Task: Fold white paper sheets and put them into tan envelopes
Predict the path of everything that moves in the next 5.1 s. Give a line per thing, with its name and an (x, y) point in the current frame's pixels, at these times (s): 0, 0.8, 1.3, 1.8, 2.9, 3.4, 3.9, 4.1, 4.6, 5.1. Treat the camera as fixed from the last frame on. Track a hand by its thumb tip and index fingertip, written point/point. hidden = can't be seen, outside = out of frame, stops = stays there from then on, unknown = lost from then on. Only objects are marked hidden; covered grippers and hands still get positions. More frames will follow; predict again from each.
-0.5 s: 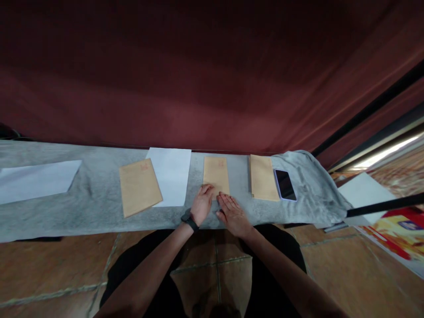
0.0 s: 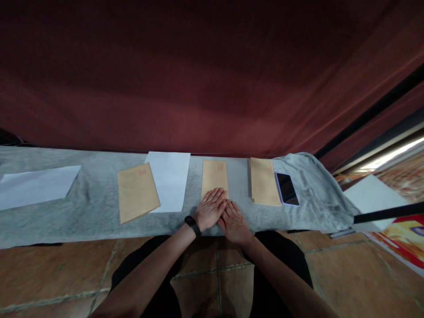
tan envelope: (215, 181) (216, 181) (216, 183) (215, 181) (215, 181) (227, 171) (216, 182) stops
left hand: (223, 205)/(226, 194) (215, 194)/(214, 183) (219, 214)/(218, 199) (221, 217)/(222, 202) (206, 200)/(205, 185) (213, 191)/(206, 182) (212, 204)/(211, 190) (209, 204)/(210, 192) (224, 214)/(224, 199) (220, 213)/(222, 199)
right hand: (218, 219)/(218, 206) (216, 217)/(218, 202) (222, 214)/(222, 200) (221, 195)/(220, 185) (217, 213)/(217, 201) (229, 191)/(226, 195) (226, 203)/(221, 207) (220, 198)/(218, 188) (217, 182)/(220, 173) (224, 202)/(223, 189)

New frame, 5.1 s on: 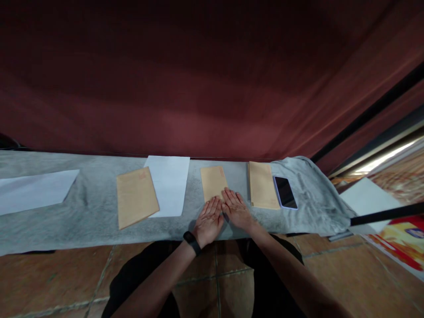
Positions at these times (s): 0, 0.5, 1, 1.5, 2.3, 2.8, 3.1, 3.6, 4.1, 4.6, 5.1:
left hand: (220, 217)/(221, 203) (228, 193)/(226, 183) (223, 188)/(218, 176) (215, 197)/(210, 184) (214, 205)/(216, 191) (209, 205)/(206, 192) (217, 210)/(218, 195) (219, 211)/(219, 195) (218, 201)/(216, 188) (213, 201)/(206, 188) (213, 201)/(210, 189)
right hand: (224, 206)/(223, 193) (224, 207)/(223, 196) (224, 206)/(224, 193) (225, 206)/(226, 194) (217, 202)/(218, 190) (225, 200)/(228, 189) (213, 194)/(213, 185) (217, 186)/(219, 177) (221, 189)/(224, 179) (229, 202)/(230, 195) (230, 199)/(227, 198)

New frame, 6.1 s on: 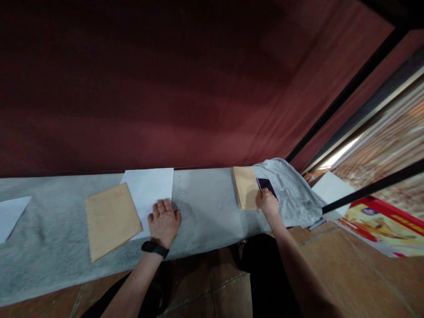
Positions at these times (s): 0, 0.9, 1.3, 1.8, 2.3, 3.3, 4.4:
white paper sheet: (148, 201) (173, 200) (196, 197) stops
left hand: (176, 211)/(166, 201) (196, 206)/(197, 203) (191, 203)/(187, 195) (194, 209)/(191, 197) (195, 209)/(195, 197) (195, 189)/(195, 177) (195, 216)/(195, 202)
right hand: (262, 194)/(263, 194) (208, 196)/(204, 201) (216, 198)/(214, 197) (219, 204)/(218, 195) (197, 207)/(196, 196) (193, 182)/(190, 177) (203, 213)/(202, 200)

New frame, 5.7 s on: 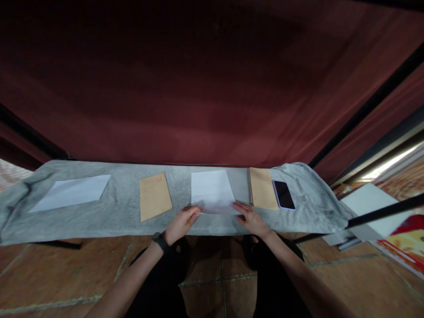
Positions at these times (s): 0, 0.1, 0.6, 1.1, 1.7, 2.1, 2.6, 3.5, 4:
left hand: (200, 213)/(202, 216) (197, 210)/(199, 212) (198, 189)/(194, 181) (197, 195)/(197, 185) (212, 197)/(214, 186) (211, 196)/(206, 185) (202, 195)/(197, 185) (212, 191)/(211, 183) (205, 192)/(199, 184)
right hand: (239, 217)/(232, 206) (238, 213)/(233, 206) (235, 195)/(233, 197) (237, 198)/(236, 197) (213, 193)/(213, 186) (220, 194)/(224, 185) (231, 194)/(235, 185) (216, 191)/(218, 183) (223, 192)/(229, 183)

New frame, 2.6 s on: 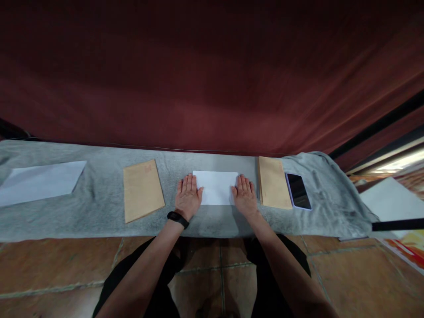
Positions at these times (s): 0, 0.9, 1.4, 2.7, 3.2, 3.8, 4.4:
left hand: (200, 189)/(194, 176) (212, 184)/(211, 174) (204, 186)/(197, 174) (211, 189)/(208, 175) (200, 191)/(194, 170) (216, 194)/(216, 182) (211, 190)/(206, 178)
right hand: (235, 188)/(240, 177) (217, 184)/(220, 175) (226, 185)/(233, 175) (241, 184)/(240, 180) (244, 192)/(244, 180) (218, 191)/(218, 181) (227, 189)/(232, 177)

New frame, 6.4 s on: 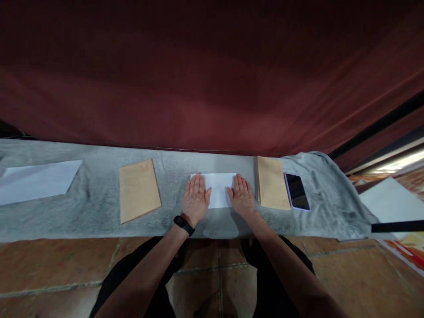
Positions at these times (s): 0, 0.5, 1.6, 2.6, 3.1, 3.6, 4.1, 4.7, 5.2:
left hand: (208, 192)/(203, 178) (224, 206)/(222, 190) (228, 218)/(231, 207) (215, 193)/(210, 180) (227, 193)/(225, 180) (214, 187)/(207, 174) (210, 188)/(209, 177) (213, 191)/(208, 177) (213, 190)/(208, 178)
right hand: (229, 189)/(236, 177) (225, 191)/(226, 180) (220, 186)/(224, 174) (231, 190)/(237, 177) (232, 190)/(237, 177) (232, 190)/(237, 177) (218, 194)/(217, 183) (230, 189)/(235, 177) (235, 188)/(236, 186)

